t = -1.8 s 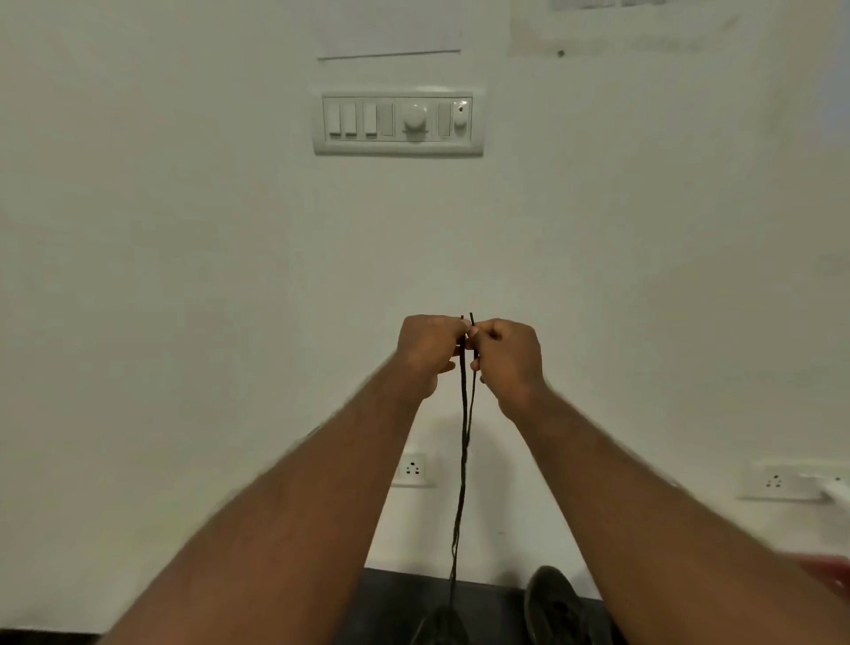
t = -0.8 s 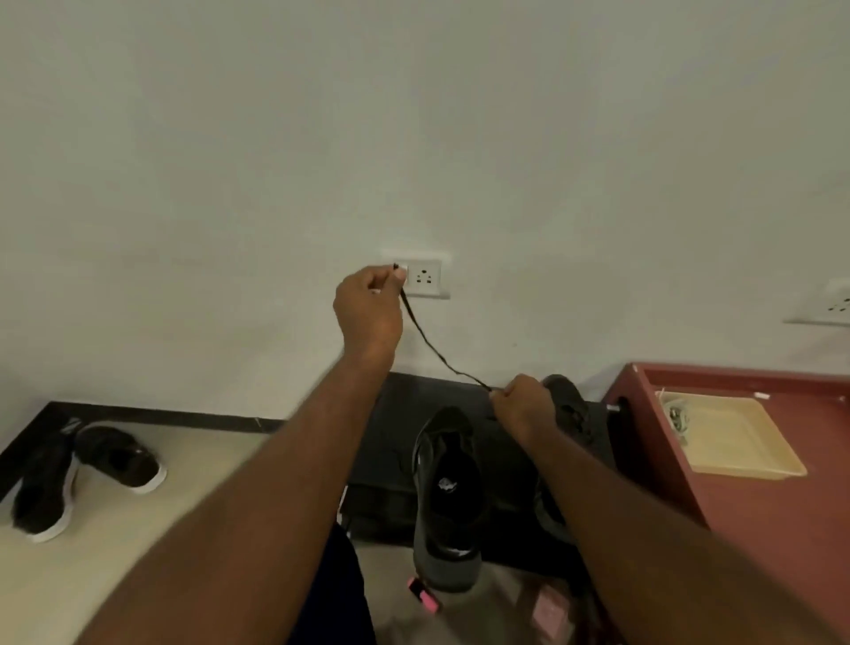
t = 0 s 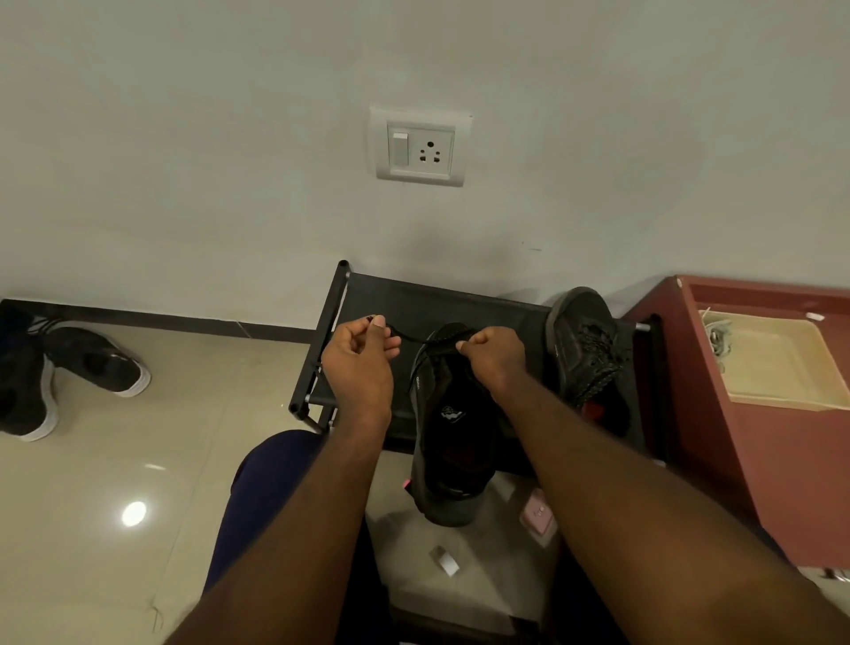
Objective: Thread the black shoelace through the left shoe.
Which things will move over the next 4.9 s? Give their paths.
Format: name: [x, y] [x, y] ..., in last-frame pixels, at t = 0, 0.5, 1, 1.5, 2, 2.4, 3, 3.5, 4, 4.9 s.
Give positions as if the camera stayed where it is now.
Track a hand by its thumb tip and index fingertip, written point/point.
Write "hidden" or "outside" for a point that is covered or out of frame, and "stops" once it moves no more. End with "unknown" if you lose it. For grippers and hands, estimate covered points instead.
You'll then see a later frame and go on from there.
black sneaker: [452, 426] [452, 426] [452, 426] hidden hidden hidden hidden [504, 247] [453, 361] [449, 346]
black shoelace: [422, 340] [428, 330] outside outside hidden hidden hidden outside [480, 234] [415, 395]
left hand: [373, 319]/[376, 319] [411, 279]/[413, 280] outside unknown
right hand: [458, 343]/[469, 355] [464, 328]/[481, 349] outside unknown

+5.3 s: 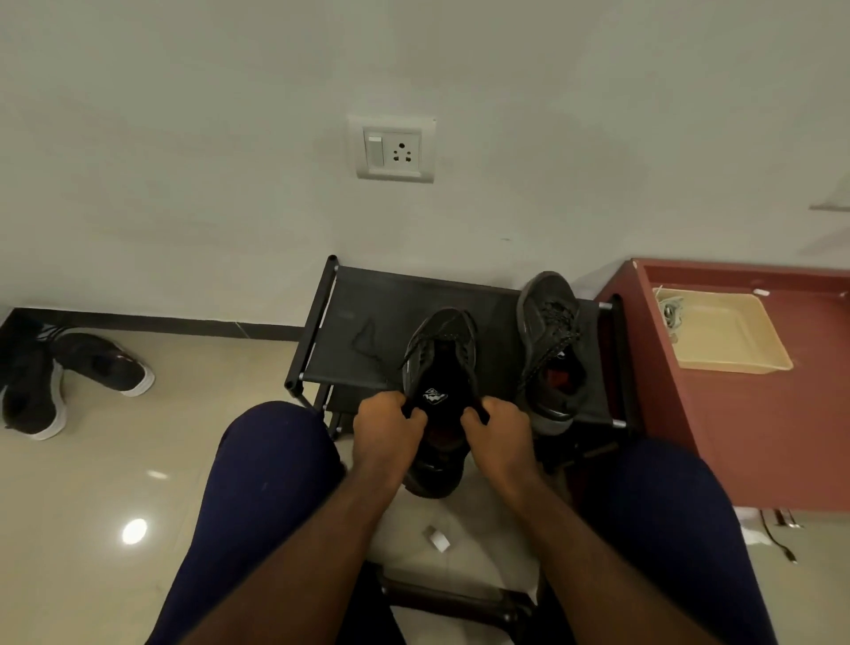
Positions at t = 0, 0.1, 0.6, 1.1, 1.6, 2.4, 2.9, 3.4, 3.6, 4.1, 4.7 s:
black sneaker: [438, 399] [438, 405] [442, 403] [446, 407] [446, 406] [456, 406] [454, 419] stops
black shoelace: [396, 362] [396, 362] [396, 362] [423, 341] [462, 362] [461, 360] [458, 364] [458, 360] stops
left hand: [415, 409]/[411, 421] [417, 418]/[413, 422] [428, 394]/[425, 369] [425, 405]/[422, 369] [423, 400]/[428, 355] [440, 390]/[438, 383] [460, 384]/[449, 369] [464, 376]/[458, 371] [459, 373]/[460, 366] stops
right hand: [470, 411]/[481, 430] [468, 422]/[478, 439] [467, 390]/[470, 403] [444, 325]/[448, 330] [481, 377]/[482, 375] [473, 373]/[469, 366] [472, 373]/[470, 365] [479, 376]/[472, 361] [486, 364]/[484, 342] [483, 363]/[482, 358] [471, 353]/[473, 352]

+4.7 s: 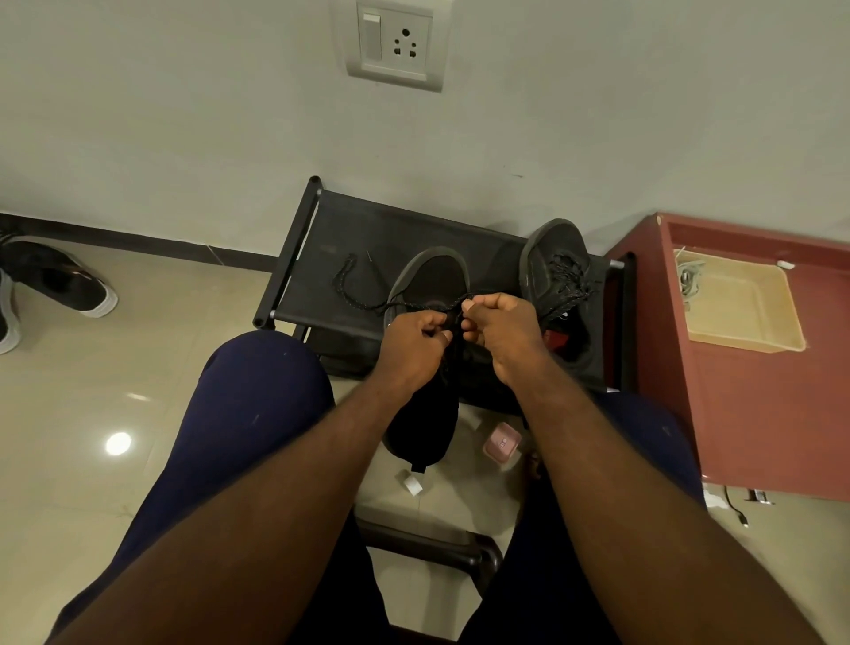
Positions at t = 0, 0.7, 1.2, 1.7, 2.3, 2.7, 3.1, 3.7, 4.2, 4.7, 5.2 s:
black sneaker: [441, 376] [440, 375] [441, 378] [441, 376] [439, 376] [436, 377] [438, 375] [439, 375] [442, 375] [439, 368] [423, 355]
black shoelace: [454, 306] [451, 306] [452, 307] [460, 308] [463, 313] [466, 313] [458, 311] [467, 325] [466, 320] [372, 305] [370, 301]
left hand: [446, 333]/[449, 317] [446, 333]/[446, 319] [447, 332]/[450, 322] [446, 331]/[443, 316] [446, 331]/[442, 318] [447, 330]/[443, 317] [445, 329]/[435, 304] [442, 321]/[433, 296] [441, 323]/[433, 297] [432, 311]/[436, 291] [344, 295]/[357, 289]
right hand: [465, 305]/[468, 304] [462, 311]/[465, 312] [457, 318]/[463, 328] [465, 335]/[469, 349] [456, 348]/[470, 374] [499, 311]/[508, 321] [470, 318]/[475, 350] [497, 314]/[497, 321] [488, 314]/[498, 350] [477, 325]/[512, 281] [450, 335]/[458, 350]

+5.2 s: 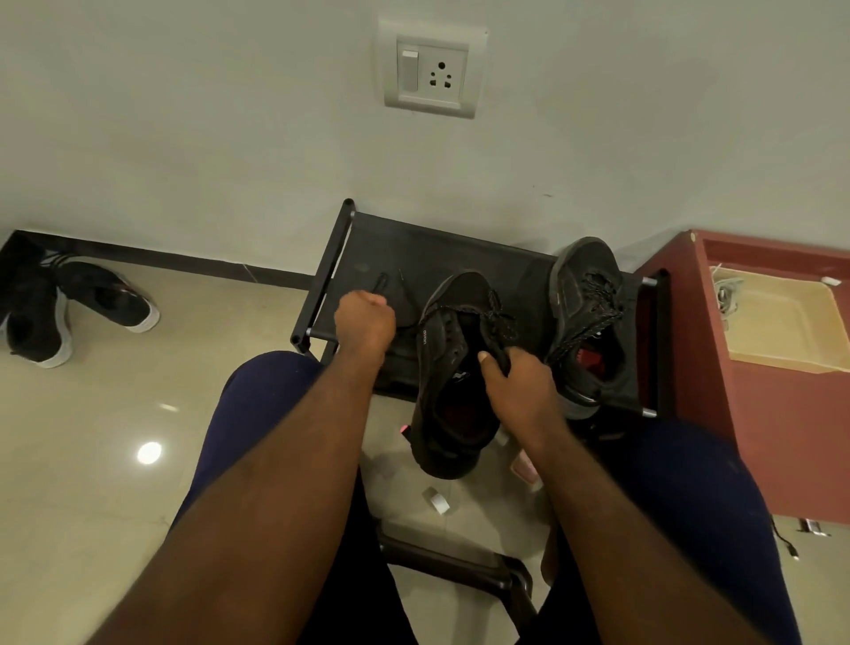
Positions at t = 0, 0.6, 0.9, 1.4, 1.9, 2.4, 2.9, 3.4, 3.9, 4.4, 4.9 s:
black sneaker: [456, 374] [465, 360] [467, 364] [467, 364] [467, 364] [471, 363] [465, 380] [463, 381] [461, 383] stops
black shoelace: [402, 319] [413, 307] [444, 301] [477, 276] [482, 314] [498, 307] [460, 278] [452, 285] [447, 288] [440, 302] [442, 304]
left hand: [378, 314]/[390, 308] [413, 306]/[407, 316] [450, 261]/[456, 261] [408, 265]/[419, 288] [461, 269]/[471, 281] [462, 350]/[455, 327] [443, 375]/[441, 317] [452, 387]/[441, 323] [445, 384]/[441, 320] [441, 392]/[421, 333] [443, 391]/[423, 332]
right hand: [483, 353]/[490, 369] [504, 330]/[508, 355] [492, 289]/[491, 284] [567, 272]/[542, 290] [507, 335]/[487, 343] [518, 323]/[498, 333] [457, 301]/[454, 311] [456, 302]/[452, 301] [448, 303]/[451, 307] [439, 317]/[448, 318] [439, 333]/[462, 330]

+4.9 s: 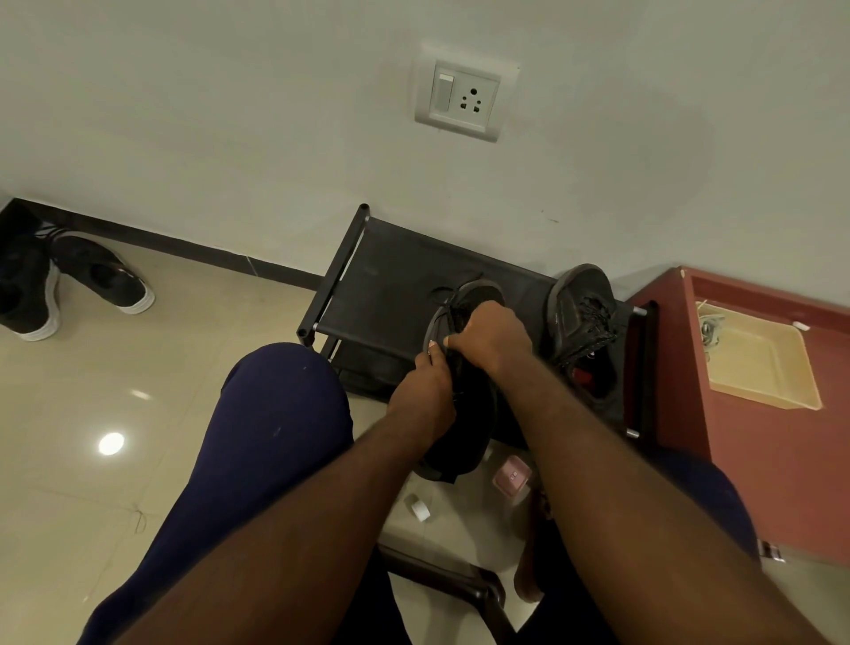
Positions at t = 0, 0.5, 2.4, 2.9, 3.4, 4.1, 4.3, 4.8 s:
black shoelace: [452, 311] [455, 306] [468, 337] [471, 328] [469, 326] stops
right hand: [446, 339]/[467, 338] [445, 341]/[464, 353] [434, 364]/[454, 396] [370, 295]/[365, 329] [487, 344]/[497, 353] [472, 340]/[476, 343] [474, 339]/[481, 343] [480, 340]/[486, 343]

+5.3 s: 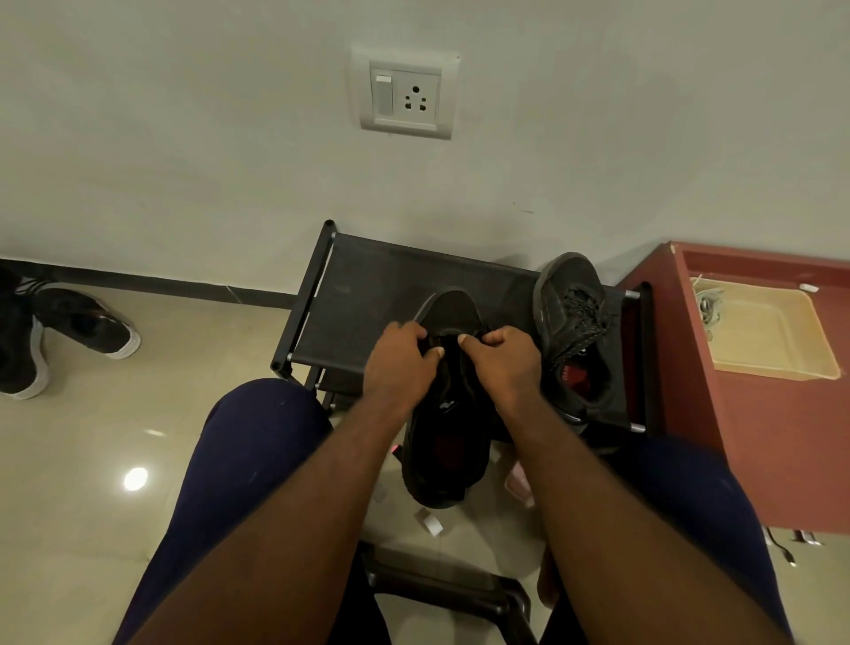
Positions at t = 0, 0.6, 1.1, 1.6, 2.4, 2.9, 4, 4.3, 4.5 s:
black sneaker: [446, 399] [451, 394] [451, 389] [446, 381] [445, 393] [445, 393] [443, 386] [448, 386] [450, 384]
black shoelace: [449, 336] [455, 336] [456, 328] [459, 314] [472, 217] [473, 259] [444, 282] [423, 279] [432, 294]
left hand: [438, 343]/[421, 331] [434, 343]/[421, 357] [428, 336]/[429, 351] [420, 303]/[433, 329] [457, 142]/[471, 163] [382, 269]/[391, 271] [457, 349]/[439, 319] [444, 376]/[437, 347] [441, 406]/[429, 340]
right hand: [462, 332]/[476, 346] [473, 349]/[475, 355] [484, 339]/[485, 347] [487, 323]/[483, 326] [481, 240]/[478, 273] [556, 243]/[539, 249] [518, 253]/[509, 261] [472, 277]/[468, 285] [451, 329]/[452, 340]

